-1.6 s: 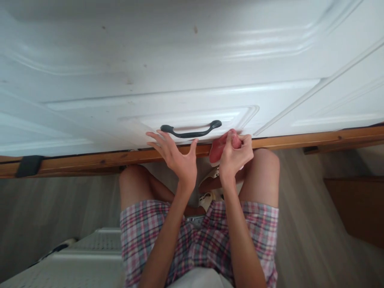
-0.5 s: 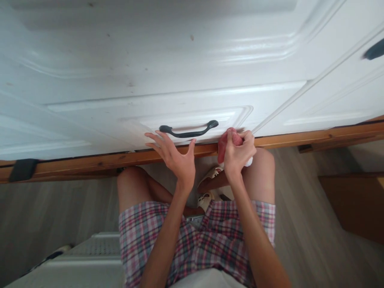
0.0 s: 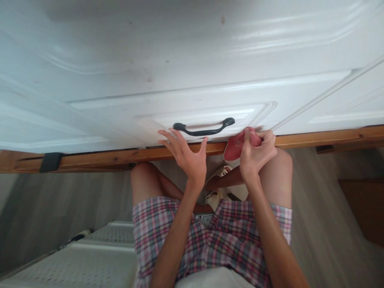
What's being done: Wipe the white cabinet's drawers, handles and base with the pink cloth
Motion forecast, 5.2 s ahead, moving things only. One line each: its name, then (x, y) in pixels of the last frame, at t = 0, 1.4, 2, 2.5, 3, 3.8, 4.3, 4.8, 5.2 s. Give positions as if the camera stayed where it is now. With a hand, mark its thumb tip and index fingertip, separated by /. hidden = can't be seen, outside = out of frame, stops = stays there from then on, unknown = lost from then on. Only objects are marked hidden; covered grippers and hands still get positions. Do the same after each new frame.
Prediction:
pink cloth: (241, 143) (245, 145) (244, 141) (243, 141) (248, 147) (260, 141) (252, 142) (260, 142) (257, 140)
right hand: (249, 127)/(253, 140) (248, 133)/(253, 140) (249, 127)/(254, 136) (249, 127)/(251, 136) (260, 131)/(261, 132) (273, 127)/(272, 125) (270, 125)/(269, 125) (271, 126)/(271, 126) (269, 127)/(268, 127)

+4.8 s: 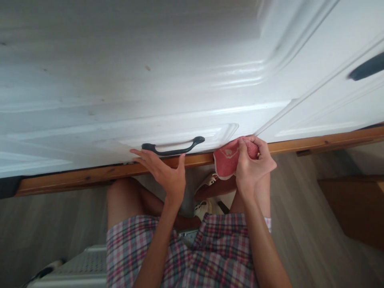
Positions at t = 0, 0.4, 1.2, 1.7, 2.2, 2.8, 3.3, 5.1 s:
pink cloth: (233, 156) (231, 154) (232, 159) (223, 157) (231, 151) (228, 158) (224, 157) (219, 154)
right hand: (241, 141)/(242, 141) (239, 142)/(240, 142) (240, 142)/(240, 141) (232, 143)/(233, 143) (237, 141)/(239, 141) (233, 142)/(235, 143) (234, 143)/(232, 144) (236, 142)/(234, 141)

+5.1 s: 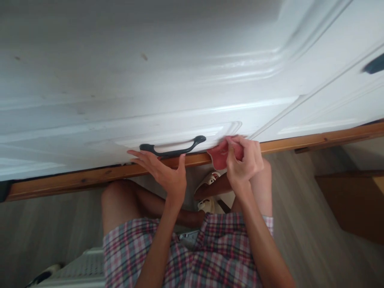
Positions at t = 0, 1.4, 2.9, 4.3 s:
pink cloth: (224, 153) (260, 155) (250, 145) (268, 141)
right hand: (241, 141)/(240, 140) (285, 135)/(287, 137) (259, 131)/(257, 128) (282, 119)/(284, 118)

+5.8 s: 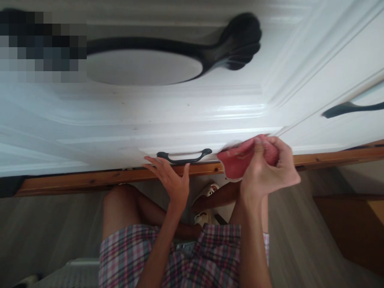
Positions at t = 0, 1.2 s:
pink cloth: (246, 157) (228, 158)
right hand: (254, 140)/(258, 139) (239, 139)/(244, 139)

